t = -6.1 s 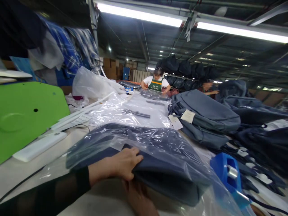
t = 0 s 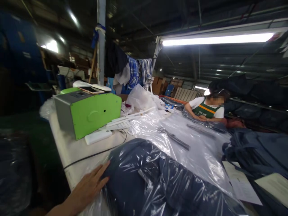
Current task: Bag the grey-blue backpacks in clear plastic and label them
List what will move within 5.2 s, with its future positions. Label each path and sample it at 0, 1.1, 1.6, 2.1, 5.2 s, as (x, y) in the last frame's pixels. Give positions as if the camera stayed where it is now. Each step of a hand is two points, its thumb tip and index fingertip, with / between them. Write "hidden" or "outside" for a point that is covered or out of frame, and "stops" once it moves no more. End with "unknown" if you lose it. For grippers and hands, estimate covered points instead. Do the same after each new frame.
grey-blue backpack: (164, 186) (171, 203) (152, 203) (140, 181) (140, 181)
clear plastic bag: (158, 186) (161, 201) (152, 203) (140, 181) (140, 181)
white sheet of barcode stickers: (116, 125) (116, 125) (116, 125) (116, 125) (164, 176)
left hand: (104, 173)/(109, 162) (136, 175)/(135, 159) (163, 164)/(165, 157) (163, 165)/(165, 158) (171, 174)/(177, 172)

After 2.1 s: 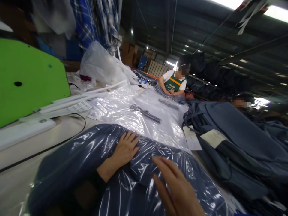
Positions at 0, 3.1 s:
white sheet of barcode stickers: (63, 112) (137, 166)
left hand: (137, 146)/(139, 138) (146, 161)/(152, 153)

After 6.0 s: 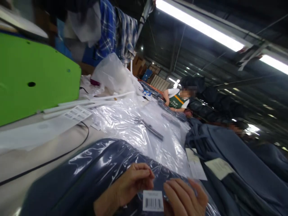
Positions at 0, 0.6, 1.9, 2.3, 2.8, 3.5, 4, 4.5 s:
small barcode sticker: (153, 201) (168, 212) (163, 208) (164, 193) (158, 184) (153, 185) (152, 185) (150, 185)
right hand: (165, 193)/(162, 185) (176, 211)/(174, 203) (171, 196)/(167, 198) (168, 186)/(167, 194) (159, 181)/(160, 187) (155, 182)/(153, 187) (154, 182)/(152, 186) (152, 181)/(151, 186)

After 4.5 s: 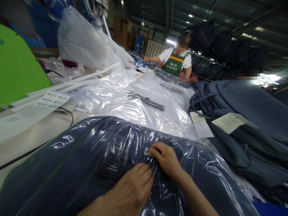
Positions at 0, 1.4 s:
right hand: (150, 148)/(150, 153) (152, 156)/(145, 152)

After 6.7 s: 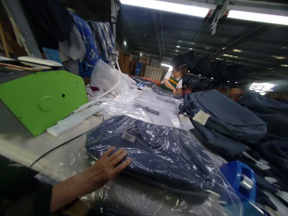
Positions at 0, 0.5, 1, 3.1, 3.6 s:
clear plastic bag: (148, 167) (148, 170) (147, 167) (146, 164) (138, 144)
left hand: (118, 166)/(129, 160) (119, 161)/(127, 158) (132, 137)/(127, 144) (128, 194)/(131, 178) (132, 171)/(136, 164)

